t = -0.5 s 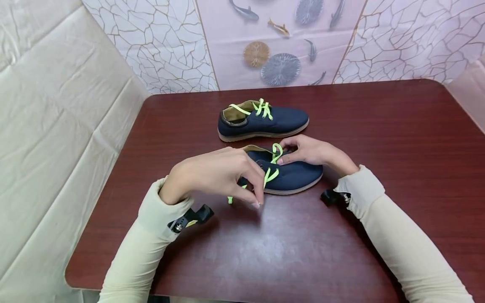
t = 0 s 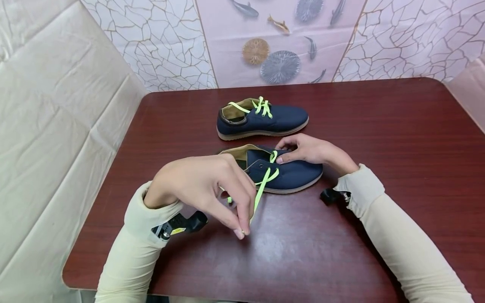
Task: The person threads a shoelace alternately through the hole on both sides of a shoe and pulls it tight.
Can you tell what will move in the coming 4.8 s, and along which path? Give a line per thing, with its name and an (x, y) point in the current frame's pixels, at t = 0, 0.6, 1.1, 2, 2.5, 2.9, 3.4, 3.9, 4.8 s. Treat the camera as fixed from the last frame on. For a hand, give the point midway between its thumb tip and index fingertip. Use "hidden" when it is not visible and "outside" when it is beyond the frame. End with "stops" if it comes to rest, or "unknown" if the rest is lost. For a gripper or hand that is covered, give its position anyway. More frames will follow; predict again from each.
left hand: (248, 235) (251, 211) (262, 147) (263, 130) (265, 132) (259, 141) stops
right hand: (281, 157) (281, 157) (282, 157) (273, 143) (270, 142) (275, 139) (276, 143) (274, 152) (271, 154)

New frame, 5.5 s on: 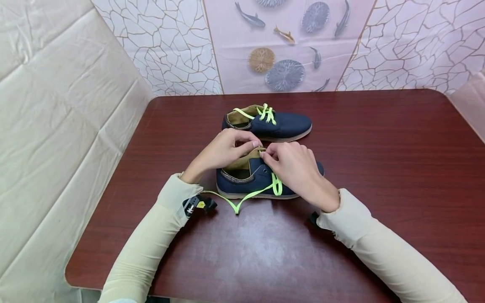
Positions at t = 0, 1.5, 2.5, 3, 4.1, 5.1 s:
neon green shoelace: (275, 183) (271, 169) (271, 166) (266, 186) (271, 166) (262, 172)
left hand: (264, 145) (239, 123) (234, 124) (241, 129) (255, 148) (254, 149)
right hand: (269, 157) (282, 164) (287, 165) (269, 175) (251, 206) (271, 169)

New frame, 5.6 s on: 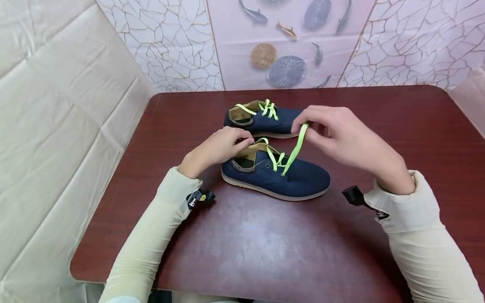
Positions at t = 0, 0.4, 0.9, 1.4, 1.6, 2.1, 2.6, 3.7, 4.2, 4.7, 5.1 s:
neon green shoelace: (286, 164) (292, 163) (296, 163) (299, 165) (301, 170) (297, 173) (291, 172) (272, 164) (267, 158) (269, 161) (270, 164)
left hand: (258, 144) (258, 144) (258, 144) (261, 139) (273, 142) (278, 151) (273, 152) stops
right hand: (303, 132) (325, 122) (335, 107) (340, 106) (334, 112) (300, 122) (288, 131) (284, 158) (281, 158) stops

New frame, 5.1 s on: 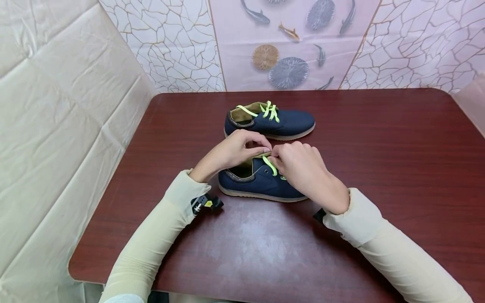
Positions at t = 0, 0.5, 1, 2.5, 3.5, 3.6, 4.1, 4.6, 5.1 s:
neon green shoelace: (271, 166) (274, 164) (274, 159) (270, 154) stops
left hand: (274, 151) (271, 143) (260, 127) (222, 99) (205, 90) (205, 90) (204, 89) (205, 85) (244, 100)
right hand: (279, 162) (283, 162) (288, 162) (287, 163) (290, 175) (293, 173) (291, 168) (288, 167) (277, 132)

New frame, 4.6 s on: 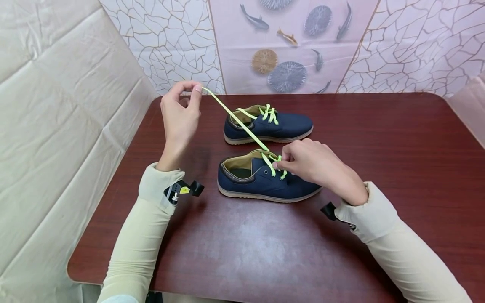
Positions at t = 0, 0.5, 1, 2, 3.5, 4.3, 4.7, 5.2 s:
neon green shoelace: (268, 154) (270, 155) (272, 159) (273, 156) (271, 167) (269, 160) stops
left hand: (206, 88) (244, 102) (276, 139) (264, 167) (268, 175) (267, 174) (270, 176) (270, 179)
right hand: (286, 168) (276, 134) (277, 139) (278, 142) (272, 166) stops

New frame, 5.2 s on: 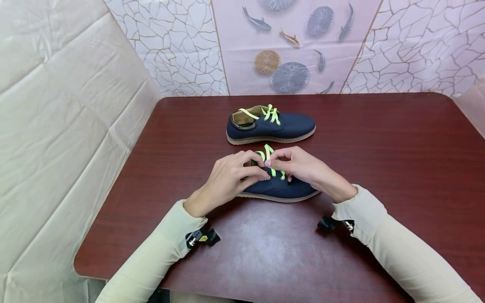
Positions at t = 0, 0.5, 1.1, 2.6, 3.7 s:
neon green shoelace: (269, 159) (270, 165) (270, 168) (267, 170) (265, 168)
left hand: (271, 178) (270, 180) (257, 181) (240, 162) (235, 150)
right hand: (271, 167) (275, 159) (278, 155) (279, 164) (280, 177)

